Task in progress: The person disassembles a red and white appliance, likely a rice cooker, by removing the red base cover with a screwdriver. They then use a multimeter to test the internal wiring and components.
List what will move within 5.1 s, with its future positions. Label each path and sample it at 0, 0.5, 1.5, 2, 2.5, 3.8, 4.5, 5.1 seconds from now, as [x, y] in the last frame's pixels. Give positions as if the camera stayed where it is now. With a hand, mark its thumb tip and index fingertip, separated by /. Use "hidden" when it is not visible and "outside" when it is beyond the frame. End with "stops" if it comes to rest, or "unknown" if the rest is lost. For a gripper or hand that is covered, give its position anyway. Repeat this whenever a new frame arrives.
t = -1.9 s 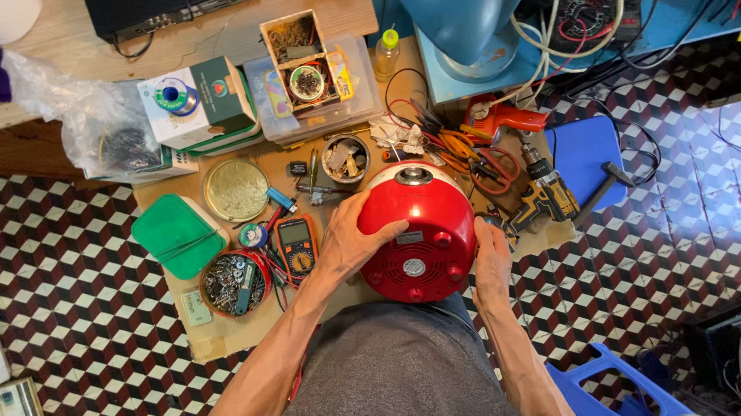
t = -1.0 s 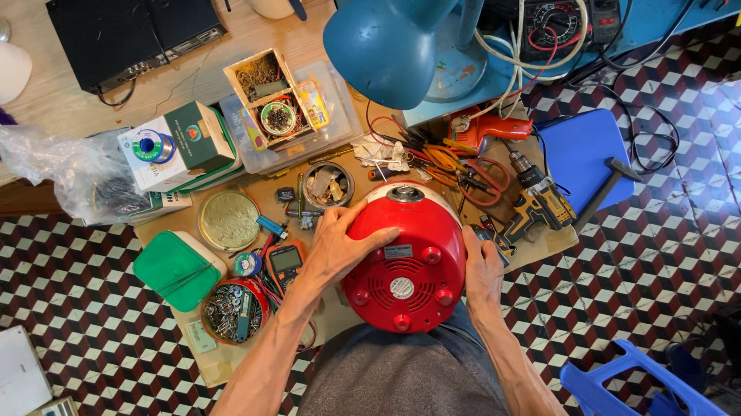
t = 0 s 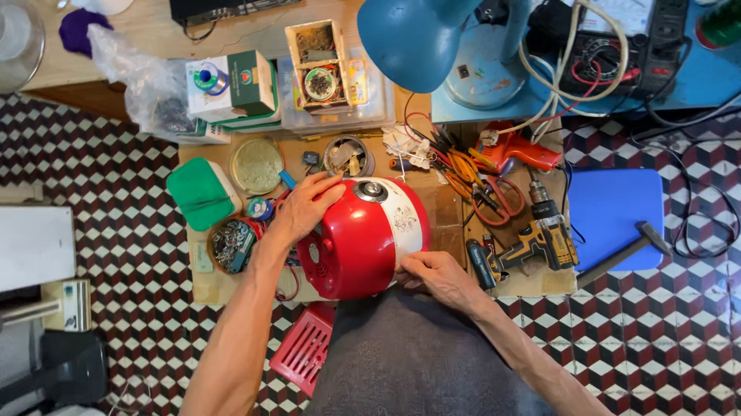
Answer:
red plastic base cover: [347, 243] [323, 236] [336, 236] [348, 231] [385, 257] [386, 258] [394, 262] [398, 262]
red and white cooker body with steel pot: [401, 225] [377, 225] [396, 243] [414, 243] [426, 216] [410, 199] stops
left hand: [341, 192]/[339, 173] [360, 251]/[283, 213] [387, 266]/[318, 216] [414, 264]/[351, 215] [405, 212]/[396, 193] [324, 260]/[336, 251] [351, 271]/[336, 247] [352, 272]/[345, 250]
right hand: [405, 260]/[397, 274] [393, 198]/[401, 180] [379, 218]/[375, 191] [398, 221]/[398, 192] [431, 224]/[420, 201] [437, 225]/[421, 204] [442, 220]/[428, 205] [452, 218]/[434, 199]

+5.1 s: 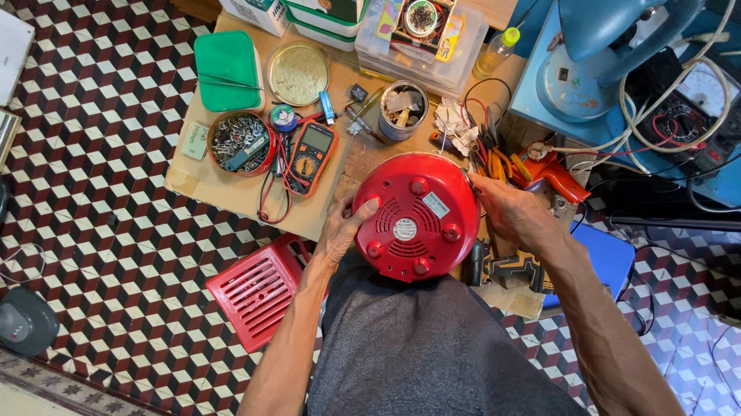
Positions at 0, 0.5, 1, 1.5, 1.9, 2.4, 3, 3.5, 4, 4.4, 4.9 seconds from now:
red plastic base cover: [413, 220] [412, 221] [417, 215] [402, 220] [391, 219] [398, 212] [398, 211] [400, 209] [396, 209] [388, 212] [390, 206]
red and white cooker body with steel pot: [452, 165] [454, 167] [458, 163] [460, 189] [444, 182] [444, 167] [444, 168] [446, 165] [444, 169] [439, 171] [447, 177]
knife with orange handle: hidden hidden hidden hidden hidden hidden hidden [488, 142] [476, 169] [499, 184] [522, 224]
left hand: [373, 209]/[358, 193] [374, 207]/[363, 192] [377, 203]/[363, 193] [357, 204]/[361, 199] [344, 215]/[350, 210] [350, 210]/[350, 200] [349, 199]/[348, 196] [353, 197]/[348, 193] [348, 198]/[348, 193] [339, 201]/[344, 199] [344, 196]/[351, 195]
right hand: [483, 198]/[473, 175] [432, 247]/[426, 221] [419, 248]/[414, 230] [537, 242]/[539, 238] [503, 225]/[502, 216] [519, 170]/[524, 161] [511, 171]/[512, 171] [482, 170]/[489, 172] [484, 183]/[487, 187] [498, 197]/[503, 189] [529, 242]/[530, 219]

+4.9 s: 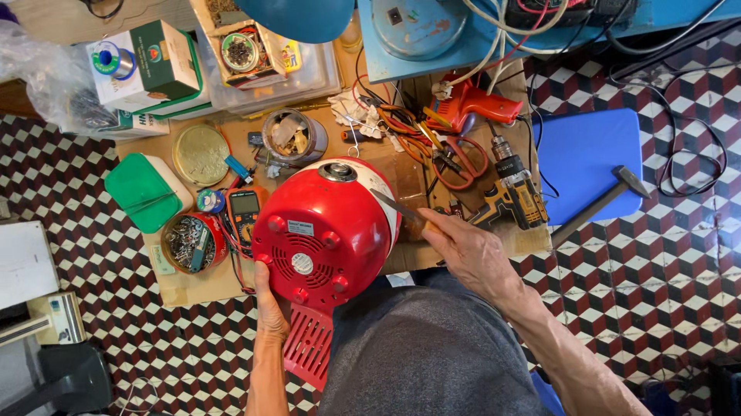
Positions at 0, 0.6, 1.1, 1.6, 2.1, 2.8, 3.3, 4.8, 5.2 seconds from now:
red plastic base cover: [321, 239] [323, 239] [321, 239] [321, 236] [322, 237] [324, 239] [329, 240] [285, 306] [311, 328]
red and white cooker body with steel pot: [361, 183] [364, 182] [365, 181] [366, 180] [367, 181] [361, 180] [351, 179] [254, 277] [254, 277]
knife with orange handle: [415, 216] [417, 204] [424, 208] [426, 214] [406, 208] [415, 216] [406, 208] [367, 354] [394, 354]
left hand: [258, 264]/[284, 247] [258, 265]/[286, 248] [254, 261]/[282, 245] [254, 258]/[280, 242] [257, 258]/[282, 243] [257, 256]/[284, 242] [267, 262]/[284, 248] [226, 358]/[222, 268] [222, 377]/[241, 298]
right hand: [428, 231]/[424, 204] [436, 219]/[422, 197] [446, 223]/[427, 199] [443, 227]/[427, 208] [407, 212]/[420, 222] [413, 222]/[427, 221] [410, 215]/[422, 225] [363, 313]/[366, 274] [403, 304]/[380, 295]

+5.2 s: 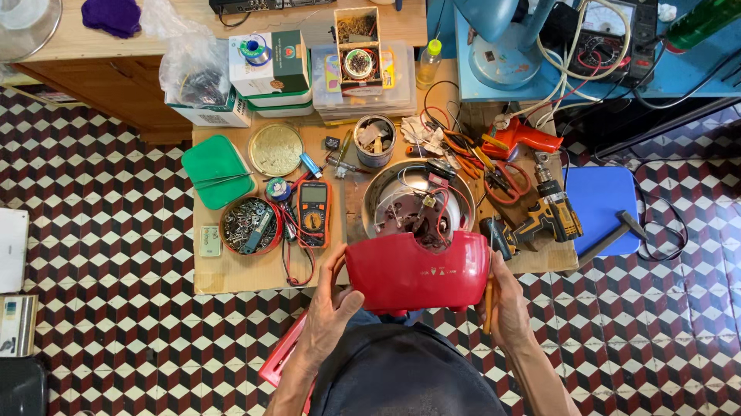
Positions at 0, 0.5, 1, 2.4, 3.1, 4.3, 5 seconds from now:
red plastic base cover: [417, 273] [438, 281] [486, 293] [457, 241] [468, 237] [500, 221] [499, 205]
red and white cooker body with steel pot: [418, 203] [418, 203] [418, 203] [418, 203] [418, 203] [422, 198] [403, 204]
knife with orange handle: [489, 300] [504, 319] hidden hidden [459, 380] [516, 322] [524, 313]
left hand: [355, 294]/[341, 250] [382, 300]/[369, 277] [475, 313]/[466, 313] [447, 311]/[443, 309] [474, 299]/[476, 301] [390, 179]/[398, 151] [370, 215]/[360, 179]
right hand: [501, 253]/[470, 254] [513, 254]/[490, 277] [540, 251]/[503, 252] [559, 259]/[523, 256] [502, 351]/[517, 336] [497, 290]/[565, 306] [537, 271]/[581, 262]

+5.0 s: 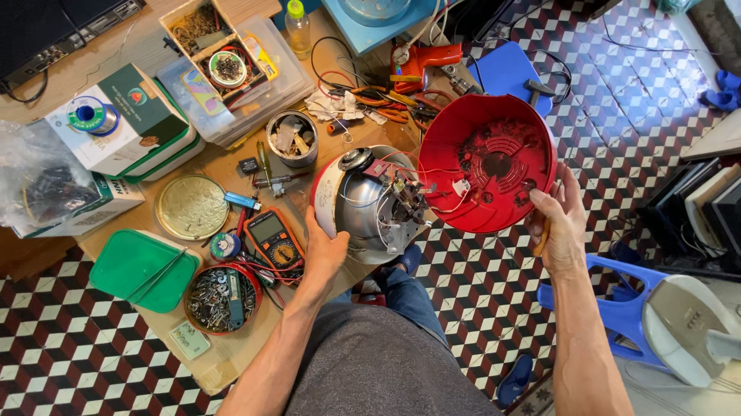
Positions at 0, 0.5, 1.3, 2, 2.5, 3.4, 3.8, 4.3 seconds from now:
red plastic base cover: [486, 163] [485, 161] [468, 151] [431, 137] [424, 123] [429, 82] [404, 128] [407, 135]
red and white cooker body with steel pot: [368, 205] [368, 205] [354, 216] [357, 242] [366, 215] [392, 183] stops
knife with orange handle: [542, 237] [545, 226] [534, 194] [492, 154] [476, 157] [471, 137] [435, 152] [443, 136]
left hand: [343, 234]/[307, 204] [345, 234]/[309, 206] [339, 250]/[297, 229] [358, 276]/[286, 265] [380, 242]/[336, 196] [363, 152]/[360, 139] [352, 133]/[347, 134] [383, 120]/[378, 119]
right hand: [536, 196]/[557, 162] [540, 187]/[548, 155] [526, 160]/[519, 137] [479, 117]/[467, 114] [463, 135]/[461, 126] [487, 151]/[480, 154] [444, 157]/[443, 157] [444, 149]/[450, 158]

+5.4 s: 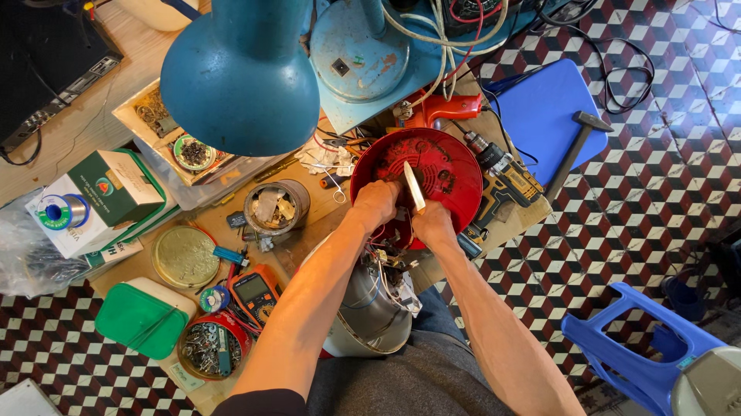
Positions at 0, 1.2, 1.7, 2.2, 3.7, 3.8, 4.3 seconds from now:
knife with orange handle: [417, 194] [420, 194] [424, 205] [428, 210] [419, 192] [416, 191] [411, 194]

